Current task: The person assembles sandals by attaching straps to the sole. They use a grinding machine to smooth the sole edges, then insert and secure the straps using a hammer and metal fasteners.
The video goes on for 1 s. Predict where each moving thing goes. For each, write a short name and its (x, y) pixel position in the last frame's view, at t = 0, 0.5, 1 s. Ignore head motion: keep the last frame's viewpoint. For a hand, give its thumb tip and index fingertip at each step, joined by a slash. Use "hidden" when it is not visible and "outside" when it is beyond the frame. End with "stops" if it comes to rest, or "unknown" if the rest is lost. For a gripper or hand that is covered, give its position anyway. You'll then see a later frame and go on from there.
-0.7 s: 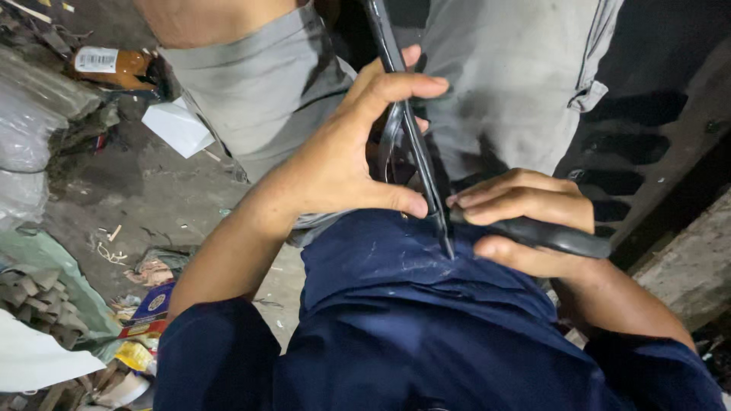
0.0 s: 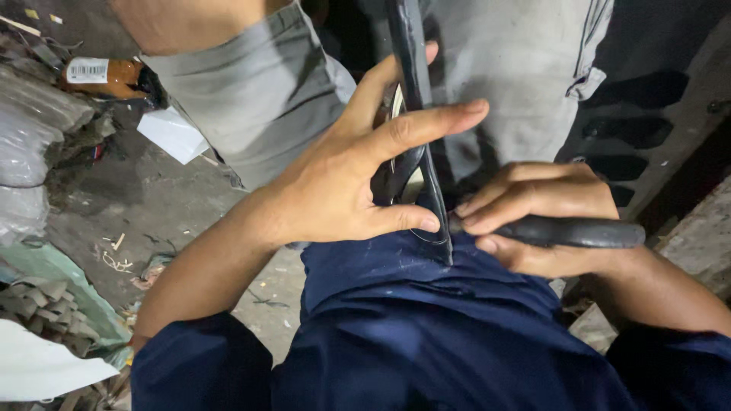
black sandal with straps: (416, 114) (442, 147) (443, 188)
black-handled knife: (551, 232) (546, 191) (538, 203)
left hand: (433, 234)/(469, 122) (444, 225)/(420, 40) (431, 211)/(447, 96)
right hand: (475, 237)/(471, 221) (481, 204)/(476, 188) (470, 214)/(471, 199)

